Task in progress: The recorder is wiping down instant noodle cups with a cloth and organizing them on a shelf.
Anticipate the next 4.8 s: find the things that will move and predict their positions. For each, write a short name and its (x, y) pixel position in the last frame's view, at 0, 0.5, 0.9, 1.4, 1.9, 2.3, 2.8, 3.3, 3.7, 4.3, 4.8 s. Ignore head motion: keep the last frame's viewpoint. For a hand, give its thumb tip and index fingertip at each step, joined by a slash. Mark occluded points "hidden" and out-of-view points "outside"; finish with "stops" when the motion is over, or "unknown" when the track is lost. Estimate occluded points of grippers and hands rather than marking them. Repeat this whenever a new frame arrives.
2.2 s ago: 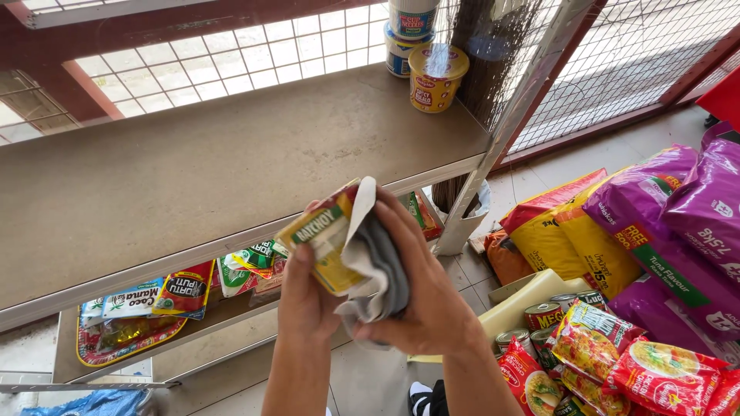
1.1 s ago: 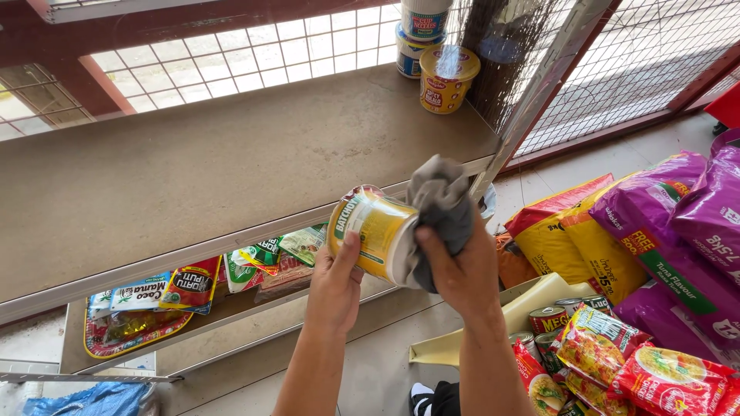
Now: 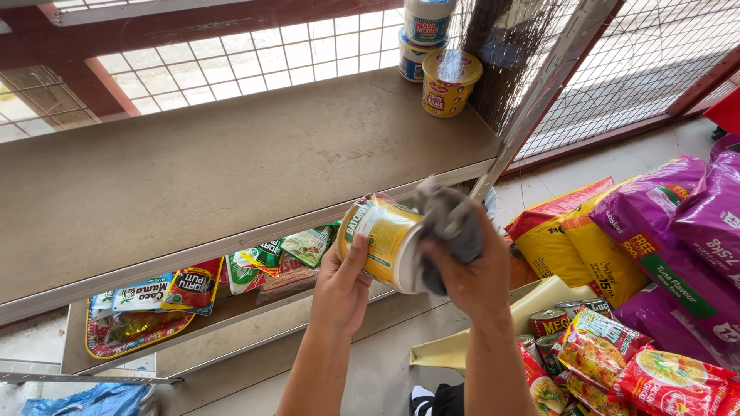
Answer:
yellow Batchoy noodle cup: (382, 242) (370, 238) (373, 235) (368, 233) (376, 234) (371, 230) (390, 237) (383, 238) (380, 238) (378, 239) (385, 243)
gray and white cloth: (449, 231) (425, 252) (424, 252) (418, 243) (466, 212) (418, 243) (458, 226) (449, 262) (438, 254) (450, 240) (469, 230)
left hand: (356, 237)/(371, 213) (349, 238)/(366, 215) (354, 235)/(371, 212) (351, 231)/(368, 210) (359, 233)/(365, 207) (366, 234)/(368, 210) (407, 262)/(361, 202) (370, 246)/(373, 216) (360, 241)/(370, 211) (359, 239)/(369, 212) (366, 243)/(370, 210)
right hand: (415, 258)/(440, 201) (402, 297)/(431, 199) (403, 299)/(437, 193) (395, 282)/(434, 189) (472, 230)/(458, 202) (384, 270)/(420, 196) (449, 240)/(432, 214) (415, 283)/(448, 218) (411, 280)/(447, 201) (422, 254)/(446, 205) (436, 243)/(449, 218)

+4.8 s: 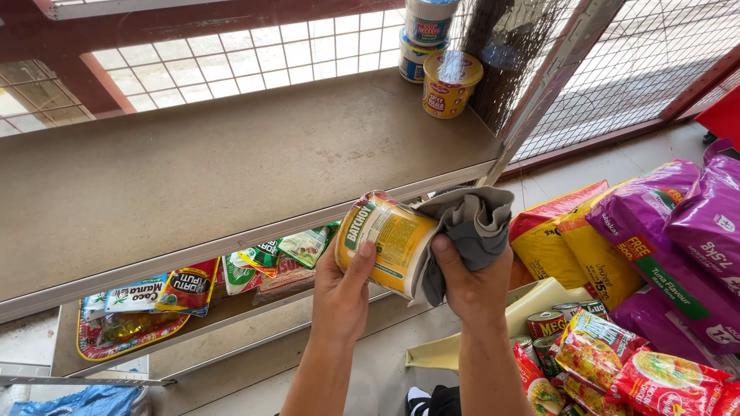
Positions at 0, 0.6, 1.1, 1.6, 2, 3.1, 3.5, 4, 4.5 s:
yellow Batchoy noodle cup: (385, 244) (382, 242) (387, 244) (386, 240) (378, 236) (378, 236) (377, 235) (361, 227) (337, 222)
gray and white cloth: (468, 231) (467, 231) (475, 229) (471, 232) (459, 237) (455, 226) (459, 223) (417, 247) (414, 266)
left hand: (366, 244)/(369, 211) (363, 244)/(367, 211) (368, 246)/(371, 211) (368, 251)/(374, 216) (347, 242)/(358, 208) (345, 234)/(359, 208) (344, 231)/(359, 208) (332, 230)/(344, 210) (314, 233)/(320, 213)
right hand: (435, 244)/(448, 220) (439, 242)/(453, 210) (446, 239)/(459, 210) (444, 249)/(457, 214) (435, 257)/(450, 217) (437, 255)/(447, 215) (432, 239)/(436, 214) (407, 273)/(428, 198) (397, 282)/(404, 236)

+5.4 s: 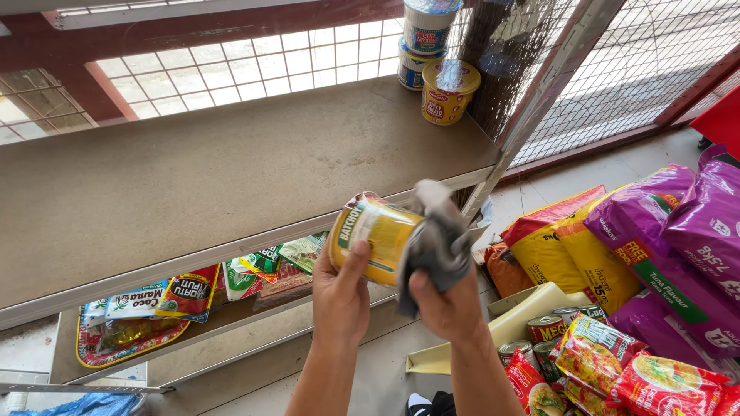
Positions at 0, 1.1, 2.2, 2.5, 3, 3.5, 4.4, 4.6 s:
yellow Batchoy noodle cup: (375, 239) (378, 243) (364, 262) (372, 266) (348, 245) (393, 273) (363, 237) (361, 239)
gray and white cloth: (436, 245) (468, 234) (413, 257) (434, 245) (392, 265) (469, 235) (410, 256) (409, 256)
left hand: (362, 245)/(358, 211) (352, 256)/(353, 218) (351, 240)/(360, 214) (359, 242)/(376, 219) (333, 230)/(359, 219) (382, 251)/(385, 220) (326, 226)/(359, 211) (335, 228)/(366, 216)
right hand: (423, 257)/(436, 207) (436, 240)/(447, 215) (391, 264)/(415, 211) (421, 241)/(438, 208) (371, 280)/(379, 218) (456, 230)/(454, 220) (400, 262)/(404, 219) (397, 256)/(403, 216)

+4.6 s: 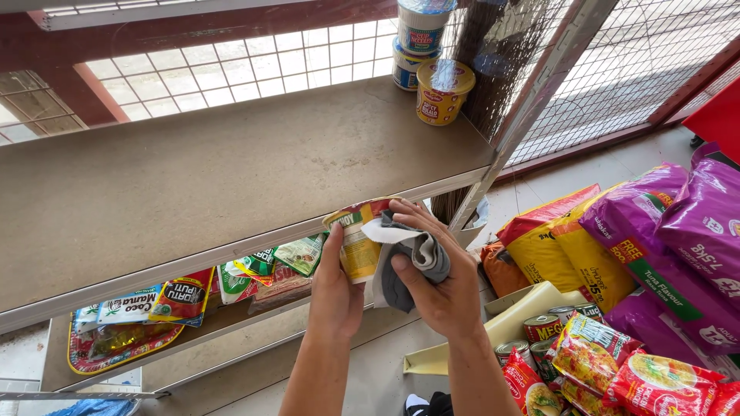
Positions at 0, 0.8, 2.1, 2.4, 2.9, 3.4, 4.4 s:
yellow Batchoy noodle cup: (357, 239) (405, 268) (398, 270) (371, 251) (352, 225) (344, 218) (378, 247)
gray and white cloth: (406, 255) (475, 221) (465, 236) (412, 244) (387, 253) (349, 293) (418, 261)
left hand: (331, 228)/(362, 216) (407, 263)/(387, 221) (380, 247)/(396, 235) (376, 242)/(374, 220) (358, 237)/(365, 217) (304, 224)/(358, 215) (365, 235)/(384, 226)
right hand: (393, 256)/(399, 215) (467, 222)/(469, 209) (453, 231)/(474, 196) (415, 251)/(431, 204) (392, 275)/(384, 224) (358, 317)/(341, 275) (410, 245)/(420, 214)

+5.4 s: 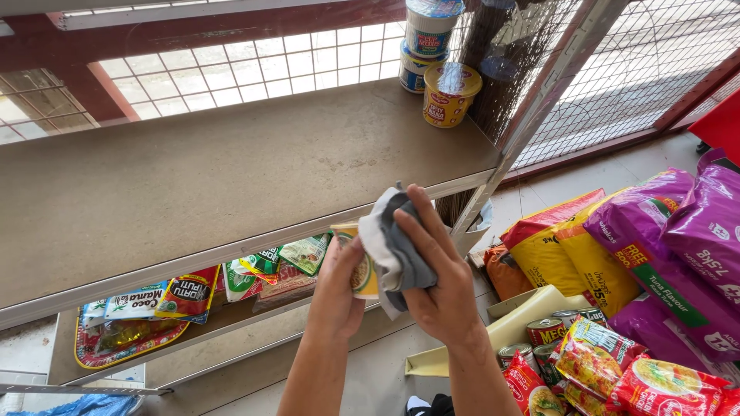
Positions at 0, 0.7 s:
yellow Batchoy noodle cup: (358, 261) (349, 246)
left hand: (360, 241)/(366, 222) (323, 228)/(357, 216)
right hand: (399, 260)/(406, 209) (382, 267)/(393, 208)

